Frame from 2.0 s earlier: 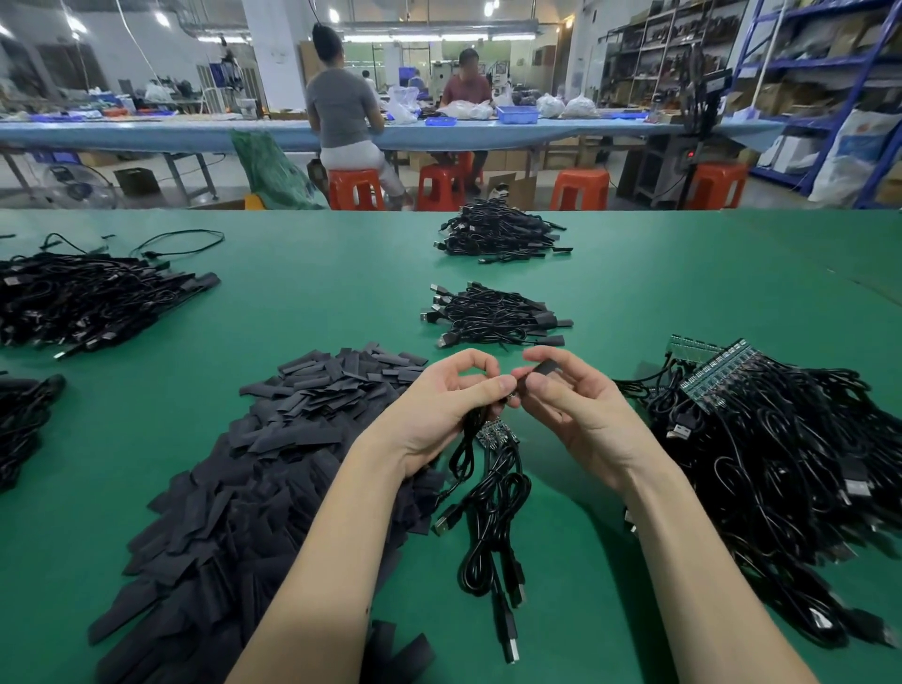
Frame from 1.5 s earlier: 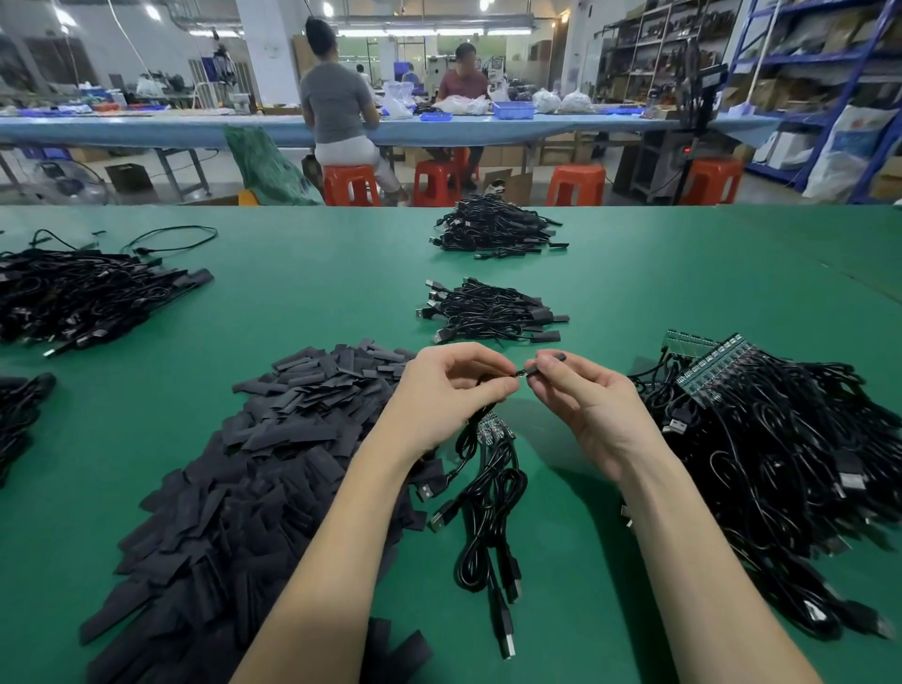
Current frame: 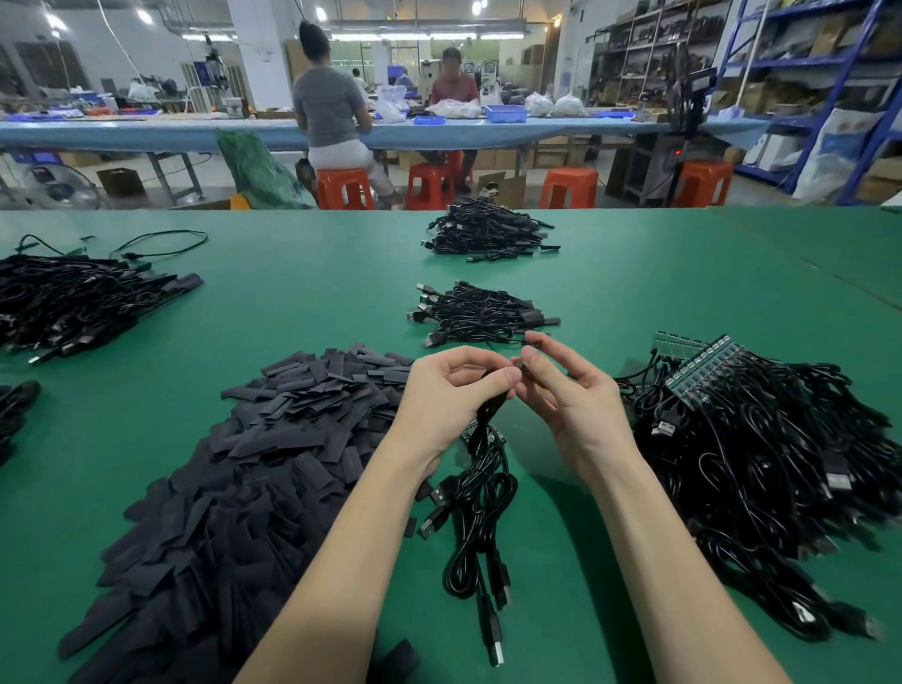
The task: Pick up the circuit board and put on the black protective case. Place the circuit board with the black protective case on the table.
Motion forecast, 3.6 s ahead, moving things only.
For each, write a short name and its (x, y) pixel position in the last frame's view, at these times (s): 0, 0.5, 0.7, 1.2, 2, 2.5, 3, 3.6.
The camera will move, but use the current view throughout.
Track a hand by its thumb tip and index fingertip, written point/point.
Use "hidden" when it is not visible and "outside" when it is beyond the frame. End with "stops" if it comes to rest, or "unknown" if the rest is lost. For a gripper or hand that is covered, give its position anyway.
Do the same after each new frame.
black USB cable with circuit board: (481, 426) (480, 427) (501, 395) (502, 278) hidden hidden hidden hidden
black USB cable with circuit board: (496, 498) (496, 498) (496, 498) (496, 498) (496, 498) (503, 464) (511, 487) (512, 482)
black USB cable with circuit board: (469, 494) (469, 494) (469, 494) (469, 494) (469, 494) (477, 470) (477, 487) (480, 483)
black USB cable with circuit board: (464, 563) (464, 563) (464, 563) (464, 563) (464, 563) (474, 535) (465, 567) (472, 564)
black protective sleeve: (526, 355) (527, 355) (553, 345) (539, 284) hidden hidden hidden hidden
left hand: (519, 377)/(513, 369) (513, 378)/(506, 369) (522, 397)/(500, 365) (489, 284)/(497, 279) (466, 384)/(463, 389) (491, 377)/(488, 378) (512, 400)/(509, 397) (517, 391)/(518, 386)
right hand: (525, 356)/(523, 337) (519, 357)/(524, 337) (551, 343)/(560, 326) (521, 382)/(518, 382) (477, 440)/(494, 431) (505, 375)/(506, 375) (499, 369)/(495, 387) (497, 374)/(495, 388)

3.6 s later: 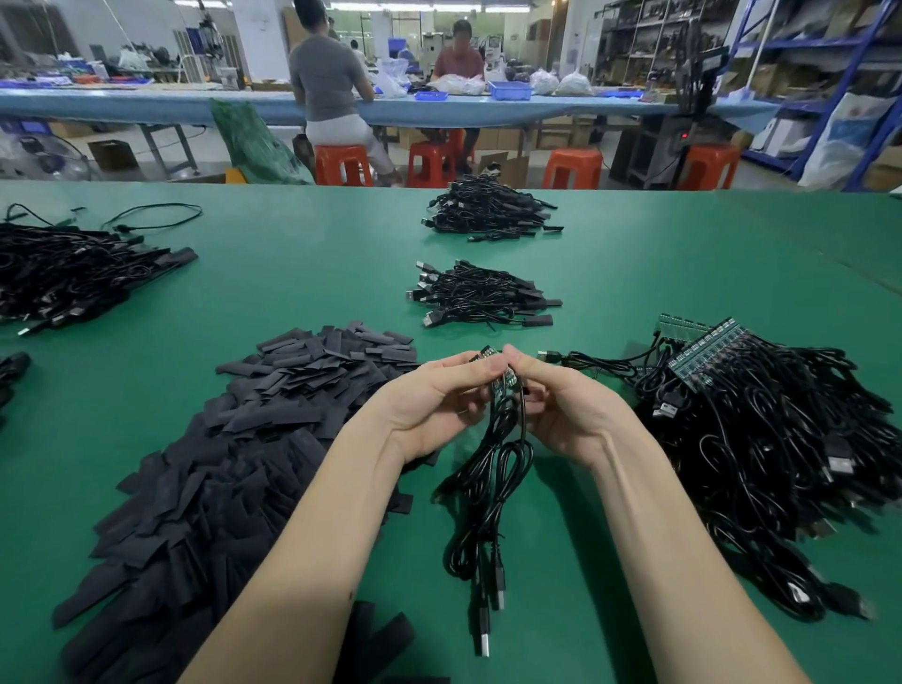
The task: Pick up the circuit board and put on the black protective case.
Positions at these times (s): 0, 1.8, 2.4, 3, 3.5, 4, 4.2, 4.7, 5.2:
black USB cable with circuit board: (510, 461) (496, 462) (486, 460) (483, 463) (488, 465) (489, 463) (488, 463) (496, 462) (499, 459)
black USB cable with circuit board: (478, 461) (466, 461) (459, 473) stops
black protective sleeve: hidden hidden (560, 331) (554, 348) (559, 354) (551, 354) (547, 355) (538, 347) (538, 346)
left hand: (517, 371)/(517, 365) (503, 364)/(497, 351) (510, 367)/(511, 357) (508, 383)/(513, 373) (515, 373)/(509, 359) (522, 377)/(527, 366) (522, 379)/(520, 367) (519, 379)/(514, 363) (520, 372)/(511, 362)
right hand: (496, 353)/(494, 367) (444, 328)/(456, 325) (552, 337)/(547, 322) (545, 359)/(542, 338) (546, 360)/(544, 349) (539, 357)/(532, 350) (534, 358)/(528, 351) (531, 348)/(535, 323) (527, 349)/(533, 328)

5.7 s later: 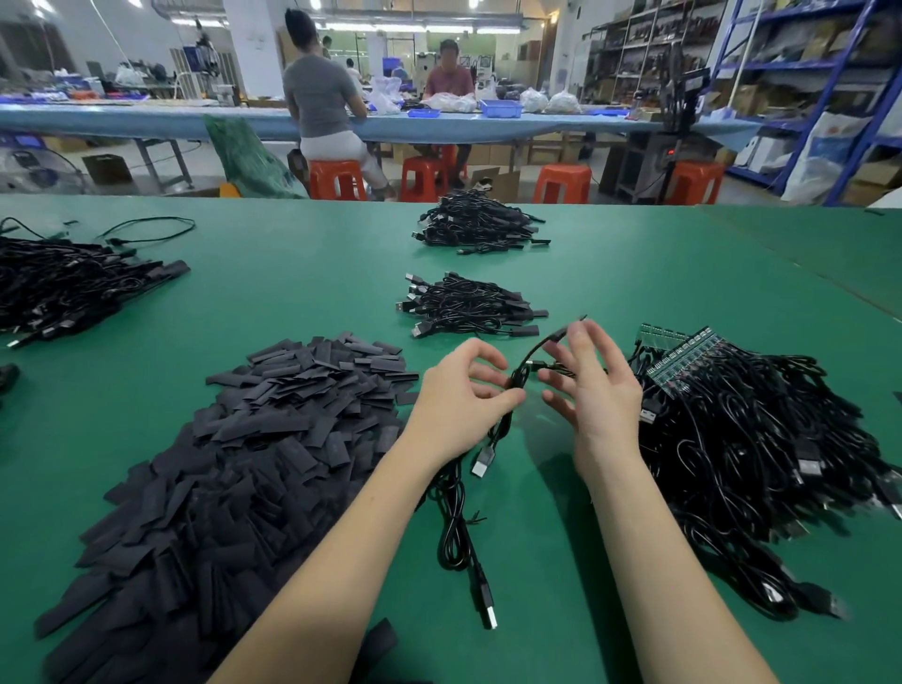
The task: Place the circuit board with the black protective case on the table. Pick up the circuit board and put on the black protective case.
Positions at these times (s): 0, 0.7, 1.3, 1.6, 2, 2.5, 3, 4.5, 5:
black USB cable with circuit board: (509, 399) (477, 287) hidden hidden hidden hidden hidden hidden hidden
black USB cable with circuit board: (444, 479) (444, 479) (459, 428) (463, 452) (448, 473) (454, 474) (487, 432) hidden hidden
black USB cable with circuit board: (455, 540) (455, 540) (472, 508) (469, 524) (473, 540) (473, 555) (462, 539) stops
black protective sleeve: (567, 329) (511, 275) (512, 286) stops
left hand: (523, 394)/(506, 373) (465, 283)/(470, 279) (464, 373)/(451, 373) (475, 376)/(479, 380) (481, 372)/(478, 375) (483, 383)/(486, 375) (480, 357)/(485, 358) unknown
right hand: (574, 324)/(582, 318) (500, 378)/(496, 386) (481, 402)/(485, 393) (484, 421)/(478, 395) (485, 383)/(488, 382) (487, 381)/(472, 377) (498, 337)/(505, 337) (362, 344)/(368, 344) (350, 396)/(336, 382)

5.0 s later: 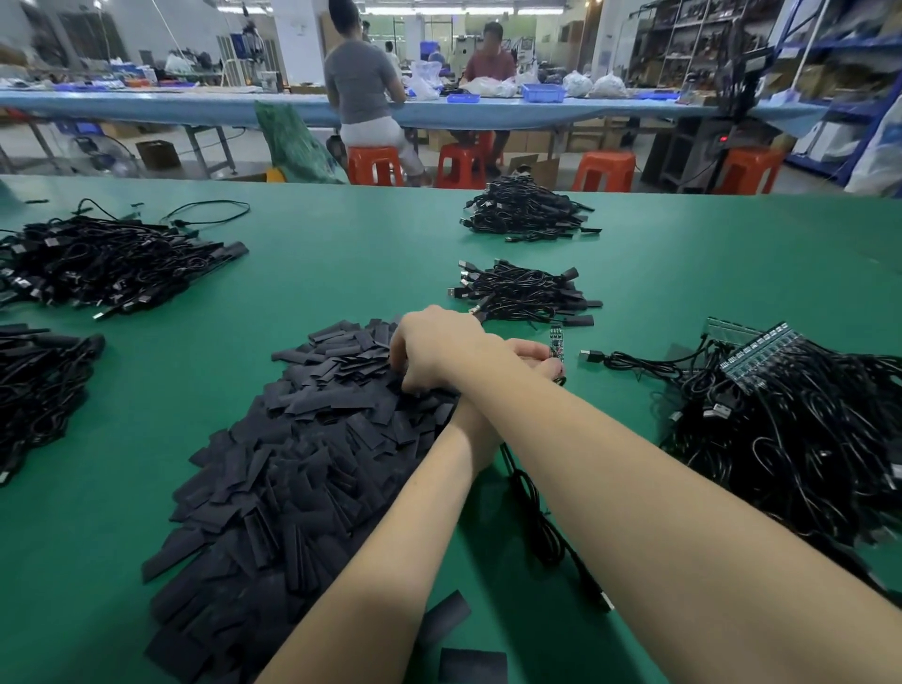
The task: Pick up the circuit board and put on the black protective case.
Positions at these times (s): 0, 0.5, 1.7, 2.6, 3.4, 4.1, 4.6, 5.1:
black USB cable with circuit board: hidden (520, 406) (504, 419) (492, 423) (523, 377) (527, 378) (536, 370) (534, 363)
black protective sleeve: hidden (534, 291) (603, 344) (582, 377) (596, 356) (595, 357) (590, 351) (582, 341)
right hand: (409, 378)/(395, 363) (513, 305)/(525, 316) (587, 358)/(586, 337) (566, 397)/(564, 370) (590, 358)/(585, 351) (591, 357)/(580, 353) (585, 351)/(575, 330) (581, 337)/(579, 315)

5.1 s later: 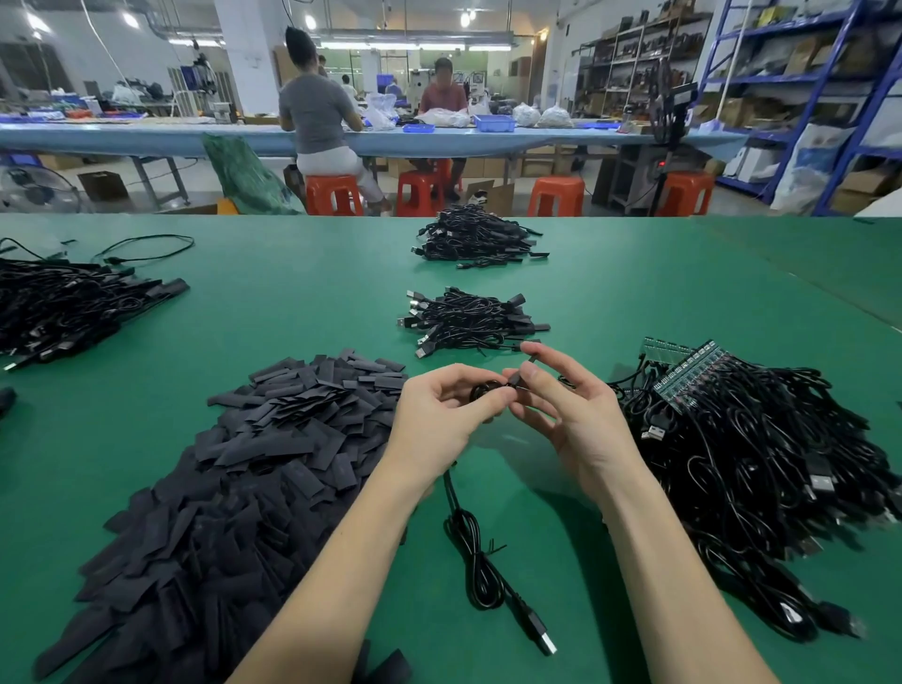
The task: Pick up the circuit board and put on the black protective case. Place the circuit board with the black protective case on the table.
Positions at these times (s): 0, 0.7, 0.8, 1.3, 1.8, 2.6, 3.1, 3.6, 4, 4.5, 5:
black USB cable with circuit board: (478, 396) (483, 396) (493, 394) (484, 282) (481, 303) hidden hidden hidden hidden hidden hidden
black USB cable with circuit board: (475, 561) (475, 561) (475, 561) (475, 561) (475, 561) (492, 493) (479, 514) (479, 519) (471, 511) (458, 524) (416, 521)
black protective sleeve: (523, 371) (523, 363) (542, 356) (528, 278) hidden hidden hidden hidden hidden hidden hidden
black protective sleeve: hidden hidden hidden hidden hidden hidden hidden hidden (536, 381) (543, 373) (523, 394)
left hand: (512, 395)/(506, 383) (507, 406)/(496, 383) (502, 412)/(494, 386) (475, 295)/(487, 271) (476, 304)/(472, 288) (484, 373)/(475, 373) (497, 411)/(497, 404) (476, 411)/(479, 396) (489, 397)/(492, 385) (510, 403)/(493, 399) (505, 419)/(469, 405)
right hand: (521, 367)/(519, 345) (518, 364)/(523, 337) (536, 355)/(551, 329) (541, 362)/(538, 359) (512, 379)/(505, 382) (482, 417)/(493, 400) (456, 357)/(454, 365) (394, 377)/(400, 372) (526, 377)/(534, 372) (537, 369)/(533, 365) (519, 392)/(514, 385)

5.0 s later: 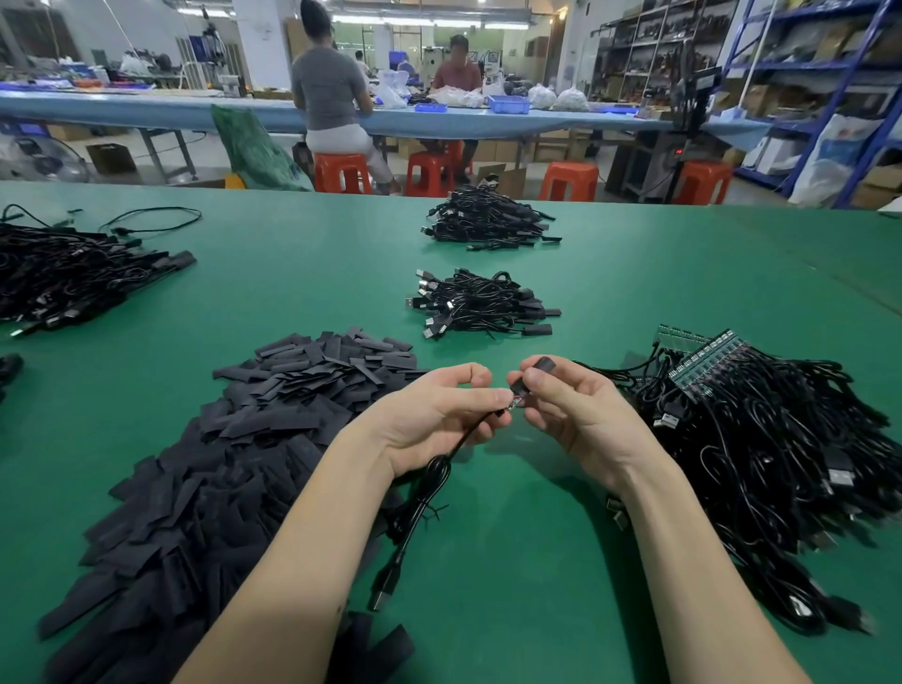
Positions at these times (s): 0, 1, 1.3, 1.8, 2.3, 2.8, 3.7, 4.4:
black USB cable with circuit board: (420, 498) (438, 469) (438, 466) (466, 447) (472, 447) (505, 413) (490, 280) (485, 273)
black protective sleeve: (533, 375) (543, 368) (539, 368) (540, 351) (538, 347) (585, 345) hidden (535, 265)
left hand: (513, 400)/(476, 384) (518, 398)/(519, 387) (519, 393)/(515, 382) (524, 387)/(514, 377) (528, 377)/(519, 373) (536, 418)/(519, 392) (491, 282)/(483, 276) (488, 298)/(476, 254)
right hand: (529, 373)/(524, 365) (536, 362)/(530, 366) (530, 364)/(521, 368) (534, 348)/(544, 332) (531, 344)/(538, 330) (580, 339)/(594, 331) (522, 378)/(523, 374) (524, 376)/(522, 385)

